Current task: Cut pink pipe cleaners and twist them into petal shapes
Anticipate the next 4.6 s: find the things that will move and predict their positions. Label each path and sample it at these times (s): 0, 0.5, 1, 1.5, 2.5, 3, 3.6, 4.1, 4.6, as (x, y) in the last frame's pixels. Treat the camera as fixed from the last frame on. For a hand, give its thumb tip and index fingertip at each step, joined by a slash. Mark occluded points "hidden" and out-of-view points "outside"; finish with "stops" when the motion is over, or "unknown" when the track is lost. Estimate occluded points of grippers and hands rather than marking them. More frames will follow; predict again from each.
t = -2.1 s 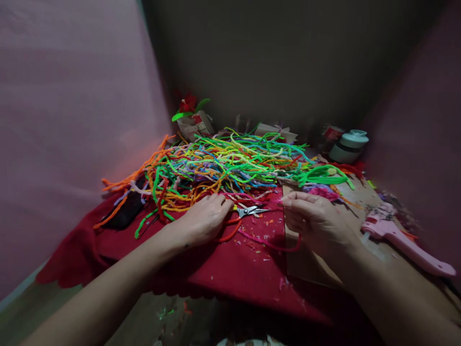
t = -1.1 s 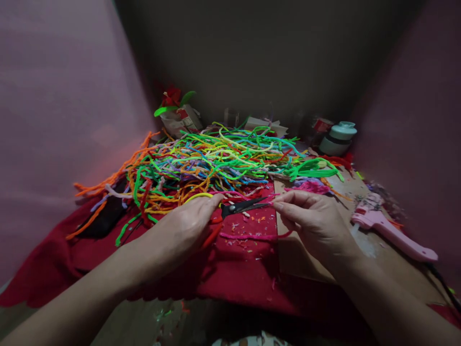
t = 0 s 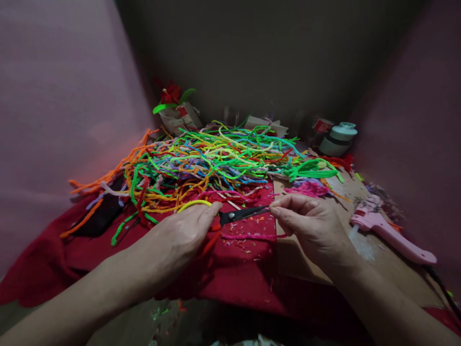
scissors with red and yellow handles: (220, 218) (218, 222) (219, 223) (224, 227) (231, 234) (237, 230) (231, 220) (229, 191) (255, 184)
pink pipe cleaner: (274, 236) (273, 241) (273, 244) (275, 244) (276, 233) (277, 234) (277, 241) (261, 244) (275, 270)
left hand: (198, 228)/(222, 209) (199, 231)/(218, 214) (203, 231)/(221, 214) (208, 235)/(224, 217) (211, 248)/(231, 224) (218, 244)/(235, 219) (226, 238)/(237, 214) (257, 210)/(245, 202) (276, 207)/(268, 188)
right hand: (271, 209)/(273, 215) (267, 211)/(271, 217) (267, 214)/(273, 222) (270, 208)/(281, 218) (275, 204)/(274, 209) (278, 208)/(274, 211) (271, 207)/(272, 212) (259, 214)/(258, 222) (286, 221)/(284, 230)

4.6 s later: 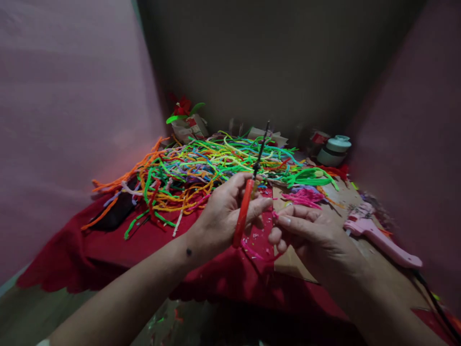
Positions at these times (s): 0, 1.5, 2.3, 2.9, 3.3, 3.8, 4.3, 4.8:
scissors with red and yellow handles: (253, 183) (261, 223) (258, 225) (258, 218) (225, 202) (205, 202) (222, 204) (231, 211)
pink pipe cleaner: (268, 256) (275, 244) (272, 249) (272, 247) (280, 211) (292, 203) (265, 223) (260, 222)
left hand: (270, 203)/(265, 188) (241, 234)/(258, 208) (243, 232)/(257, 208) (244, 229)/(257, 208) (220, 208)/(221, 204) (245, 208)/(248, 205) (210, 206)/(214, 207) (214, 223)/(220, 222)
right hand: (278, 216)/(277, 224) (297, 208)/(294, 203) (292, 214)/(293, 211) (280, 216)/(281, 215) (301, 204)/(300, 202) (307, 206)/(310, 201) (270, 201)/(267, 206) (267, 198)/(266, 200)

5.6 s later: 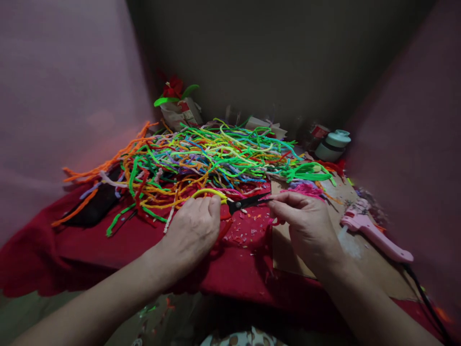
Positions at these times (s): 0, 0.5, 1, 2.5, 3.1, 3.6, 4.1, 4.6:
scissors with red and yellow handles: (228, 206) (226, 211) (225, 213) (233, 228) (243, 232) (218, 200) stops
pink pipe cleaner: (272, 217) (288, 196) (297, 194) (284, 202) (285, 200) (299, 196) (310, 192) (317, 204)
left hand: (208, 211)/(215, 208) (206, 216)/(212, 213) (204, 219)/(209, 220) (217, 239)/(222, 239) (228, 250)/(232, 245) (207, 205)/(210, 202) (263, 210)/(267, 189) (307, 224)/(308, 240)
right hand: (268, 203)/(269, 205) (270, 207)/(269, 204) (268, 207)/(268, 207) (272, 209)/(272, 218) (277, 209)/(272, 215) (299, 211)/(296, 209) (315, 192)/(309, 185) (382, 130)/(392, 135)

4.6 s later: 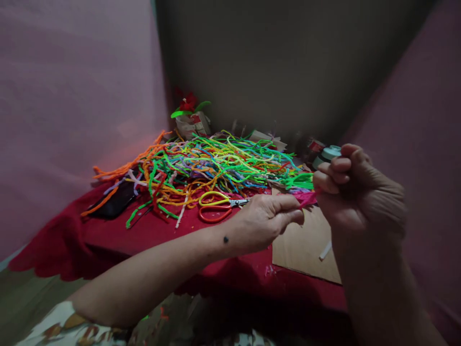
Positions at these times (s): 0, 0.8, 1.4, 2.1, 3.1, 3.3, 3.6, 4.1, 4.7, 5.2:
pink pipe cleaner: (308, 200) (284, 197) (274, 197) (275, 198) (269, 196) (269, 197) (270, 197) (263, 192) (267, 192) (264, 189)
left hand: (300, 216)/(302, 230) (262, 206)/(258, 215) (245, 179)/(242, 183) (258, 176)/(258, 175) (279, 185)/(277, 190) (278, 185)/(276, 189) (268, 173)/(264, 175) (264, 172)/(261, 178) (273, 186)/(265, 196) (268, 181)/(261, 192)
right hand: (352, 147)/(356, 150) (300, 172)/(299, 178) (292, 177)/(293, 180) (293, 179)/(298, 183) (276, 188)/(271, 196) (276, 189)/(272, 194) (276, 193)/(271, 198) (268, 196)/(270, 202) (269, 197)/(266, 205) (267, 203)/(265, 207)

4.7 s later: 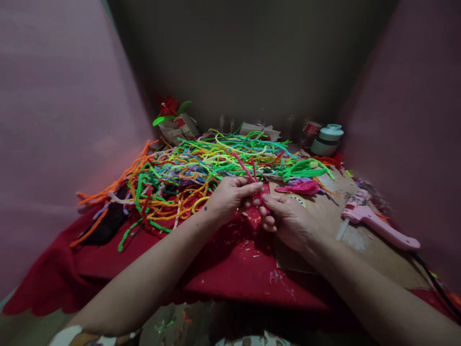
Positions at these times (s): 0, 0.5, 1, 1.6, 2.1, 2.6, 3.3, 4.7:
left hand: (264, 184)/(257, 196) (258, 179)/(253, 192) (262, 181)/(251, 194) (260, 184)/(251, 190) (264, 187)/(256, 197) (259, 189)/(256, 193) (260, 194)/(260, 194) (262, 200)/(263, 201)
right hand: (261, 198)/(260, 207) (259, 205)/(259, 209) (256, 208)/(260, 214) (256, 203)/(257, 210) (260, 202)/(258, 206) (259, 195)/(261, 201) (263, 196)/(262, 202) (265, 200)/(267, 211)

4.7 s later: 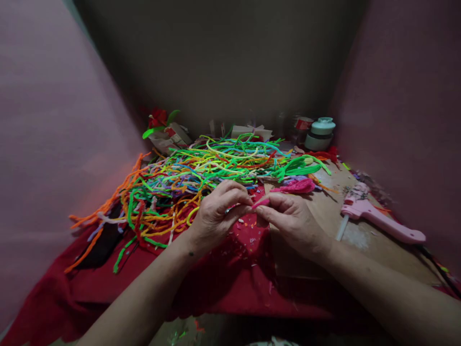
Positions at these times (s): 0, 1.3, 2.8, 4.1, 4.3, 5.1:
pink pipe cleaner: (259, 202) (249, 204) (249, 216) (253, 231) (254, 230) (262, 203)
left hand: (252, 208)/(254, 209) (252, 206)/(245, 217) (253, 202)/(249, 210) (250, 209)/(249, 216) (251, 203)/(253, 206) (255, 216)/(263, 214)
right hand: (256, 207)/(259, 219) (257, 204)/(248, 198) (248, 220)/(255, 227) (247, 224)/(247, 237) (248, 221)/(256, 230) (259, 199)/(265, 203)

